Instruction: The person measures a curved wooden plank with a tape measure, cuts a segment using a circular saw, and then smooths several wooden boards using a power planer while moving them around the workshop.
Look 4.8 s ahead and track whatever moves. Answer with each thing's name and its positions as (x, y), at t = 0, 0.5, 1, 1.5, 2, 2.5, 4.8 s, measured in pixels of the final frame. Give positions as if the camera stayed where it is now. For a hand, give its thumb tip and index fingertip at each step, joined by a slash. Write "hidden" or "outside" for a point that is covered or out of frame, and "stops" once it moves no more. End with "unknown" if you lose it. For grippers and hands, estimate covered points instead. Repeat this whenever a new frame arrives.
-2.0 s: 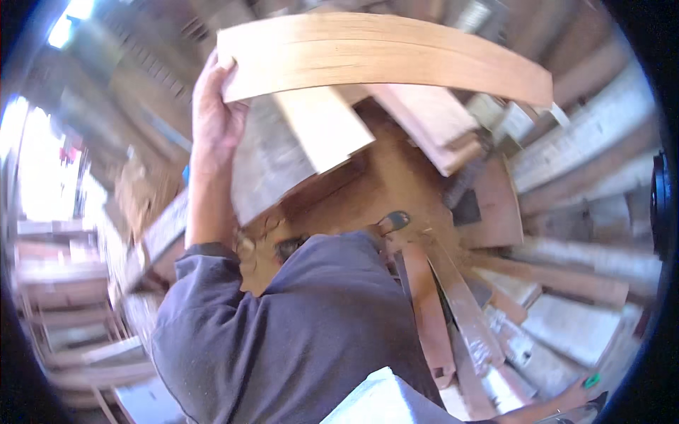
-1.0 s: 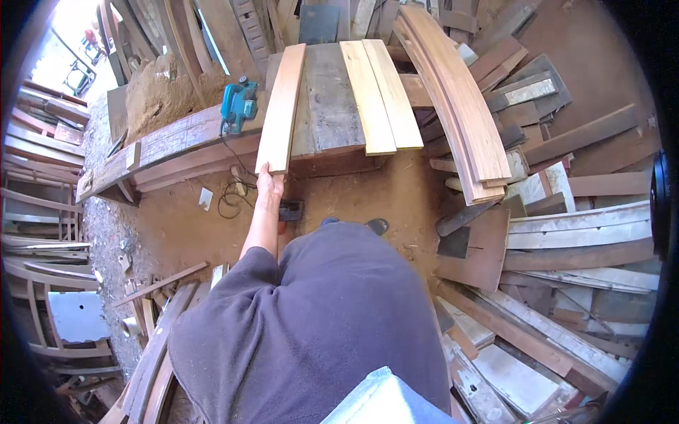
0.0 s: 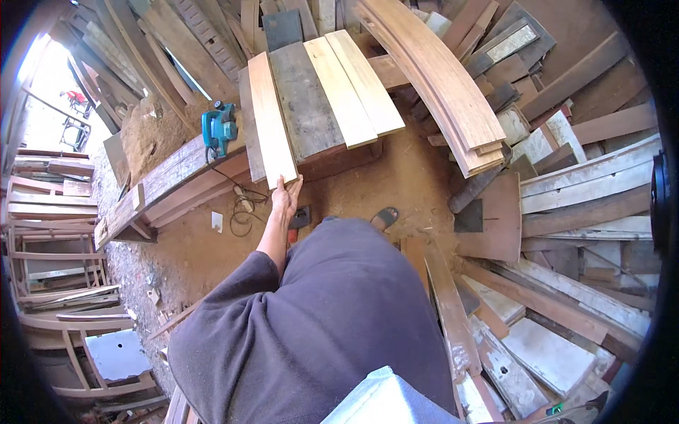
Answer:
pinkish planed wooden plank: (271, 120) (273, 118) (272, 113) (341, 84) (363, 70) (263, 106) (255, 113)
green and black tape measure: (555, 409) (555, 410) (553, 411) (551, 413) hidden hidden (543, 416)
left hand: (278, 175)/(290, 175) (287, 172)/(285, 180) (300, 151)/(275, 140) (363, 126)/(344, 113) (389, 104)/(371, 93) (295, 146)/(283, 141) (469, 63)/(463, 70)
right hand: (559, 402)/(565, 420) (561, 401)/(566, 418) (559, 402)/(565, 420) (554, 406)/(562, 420) (551, 406)/(560, 422) (554, 406)/(564, 422) (540, 416)/outside

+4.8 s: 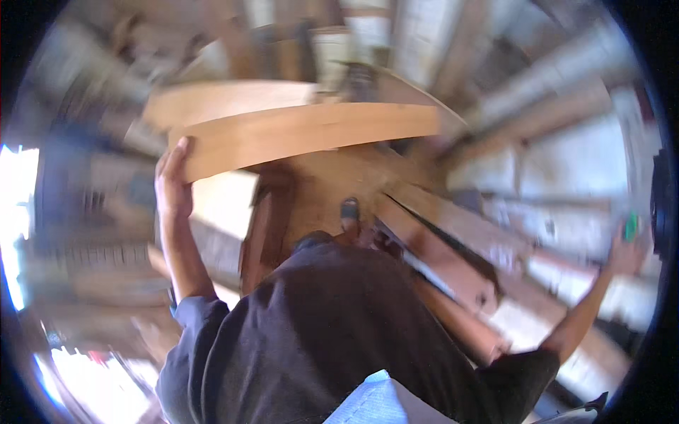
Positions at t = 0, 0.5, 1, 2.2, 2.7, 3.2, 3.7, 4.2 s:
tan plank with one weathered grey face: (308, 129) (162, 268) (178, 313) (219, 346) (206, 366) (215, 354) (215, 354) (205, 353)
green and black tape measure: (630, 227) (593, 176) (445, 208) (253, 341) (223, 391) (231, 376) (232, 377) (224, 368)
left hand: (182, 140)/(195, 138) (209, 317)/(202, 302) (219, 344)/(215, 335) (256, 385)/(258, 380) (231, 385)/(234, 381) (231, 378)/(232, 377) (231, 378)/(232, 376) (230, 371)/(219, 374)
right hand: (627, 229)/(645, 229) (586, 169)/(589, 173) (436, 200)/(438, 193) (255, 332)/(256, 325) (232, 392)/(224, 381) (242, 375)/(236, 364) (243, 376)/(237, 364) (231, 367)/(230, 354)

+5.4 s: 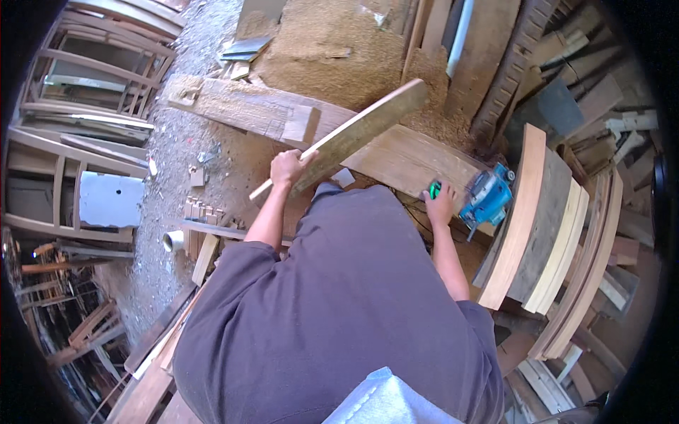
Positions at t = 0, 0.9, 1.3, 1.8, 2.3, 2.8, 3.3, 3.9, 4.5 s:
tan plank with one weathered grey face: (345, 138) (311, 142) (299, 144) stops
green and black tape measure: (434, 190) (437, 195) (437, 194) (287, 119) (356, 136) (372, 147) (368, 149) (369, 152) (389, 145)
left hand: (317, 156)/(298, 161) (258, 105)/(254, 89) (245, 124)/(243, 109) (286, 130)/(292, 130) (212, 106)/(215, 106) (214, 103)/(213, 104) (213, 103)/(213, 105) (212, 102)/(212, 104) (296, 112)/(297, 103)
right hand: (425, 193)/(441, 181) (383, 157)/(400, 155) (433, 197)/(454, 197) (287, 130)/(303, 122) (348, 143)/(364, 144) (369, 153)/(383, 153) (359, 150)/(374, 150) (352, 148)/(377, 146) (382, 150)/(402, 146)

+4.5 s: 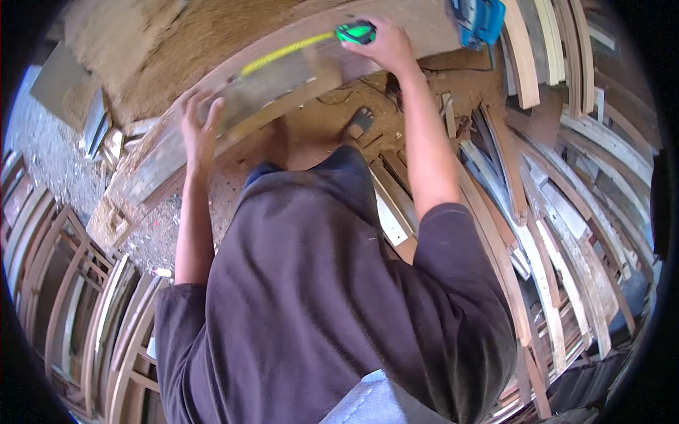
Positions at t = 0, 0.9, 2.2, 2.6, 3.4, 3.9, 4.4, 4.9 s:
tan plank with one weathered grey face: (233, 108) (131, 171) (217, 103) (221, 109) (221, 116) (217, 123) (210, 127) (205, 120)
green and black tape measure: (355, 33) (377, 15) stops
red circular saw: hidden hidden (308, 150) (290, 144) (276, 125) (264, 107) (263, 84) (436, 131)
left hand: (213, 104)/(202, 95) (131, 177)/(112, 169) (190, 107)/(180, 113) (193, 108)/(184, 115) (198, 110)/(189, 117) (198, 111)/(191, 120) (198, 109)/(190, 116) (201, 107)/(185, 103)
right hand: (348, 43)/(362, 21) (378, 96)/(382, 89) (314, 183)/(323, 173) (285, 175)/(299, 167) (272, 153)/(289, 158) (260, 132)/(275, 133) (263, 102)/(278, 91) (439, 144)/(447, 136)

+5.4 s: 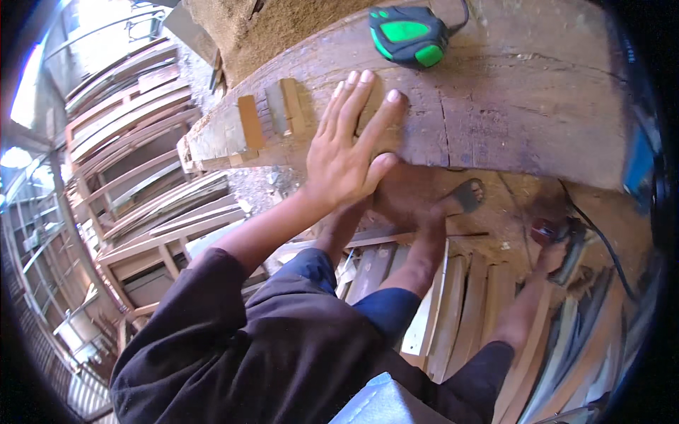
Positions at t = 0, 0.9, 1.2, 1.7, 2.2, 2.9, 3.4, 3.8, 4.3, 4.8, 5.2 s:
tan plank with one weathered grey face: (225, 132) (225, 132) (225, 132) (247, 121) (255, 145) (588, 326) hidden hidden hidden hidden hidden
red circular saw: (559, 242) (544, 198) stops
blue power planer: (641, 159) (641, 159) (641, 159) (641, 159) (641, 159) (641, 159) hidden (518, 49) (510, 47) (516, 44) (543, 46)
small grey wood offcut: (284, 107) (277, 116) (252, 99) hidden hidden hidden hidden hidden hidden hidden hidden
left hand: (403, 157)/(396, 96) (360, 122)/(350, 69) (302, 96)/(301, 61) (205, 127)/(193, 117) (226, 119)/(229, 123) unknown
right hand: (551, 234)/(565, 237) (456, 241)/(464, 220) (367, 246)/(375, 217) (280, 126)/(245, 102) (275, 202)/(266, 152) (479, 390)/(511, 388) (550, 410)/(559, 403) (633, 260)/(632, 247) unknown

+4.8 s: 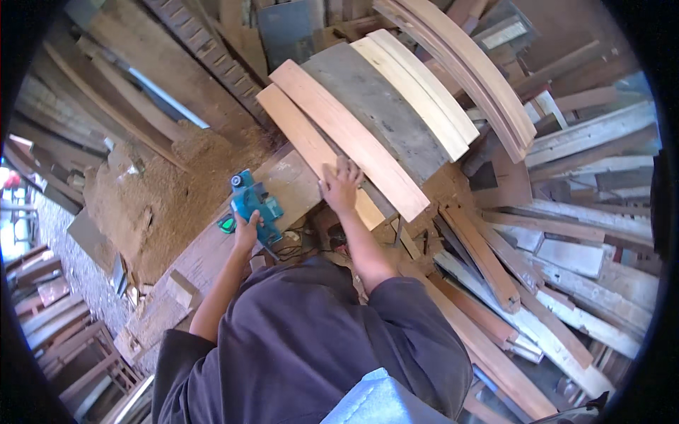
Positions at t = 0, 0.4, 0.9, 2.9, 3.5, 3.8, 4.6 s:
pinkish planed wooden plank: (353, 136) (349, 135) (376, 153) (251, 213) (168, 311) (171, 313) (170, 302)
blue power planer: (255, 206) (259, 203) (255, 204) (246, 217) stops
left hand: (255, 211)/(247, 207) (265, 205)/(254, 202) (258, 206)/(232, 192) (321, 250)/(332, 241) (193, 334)/(198, 327) (175, 342)/(172, 340) (145, 320)/(146, 316)
right hand: (322, 181)/(327, 164) (364, 174)/(382, 142) (384, 210)/(401, 182) (304, 293)/(317, 262) (193, 313)/(170, 302) (190, 314)/(170, 304) (195, 285)/(205, 270)

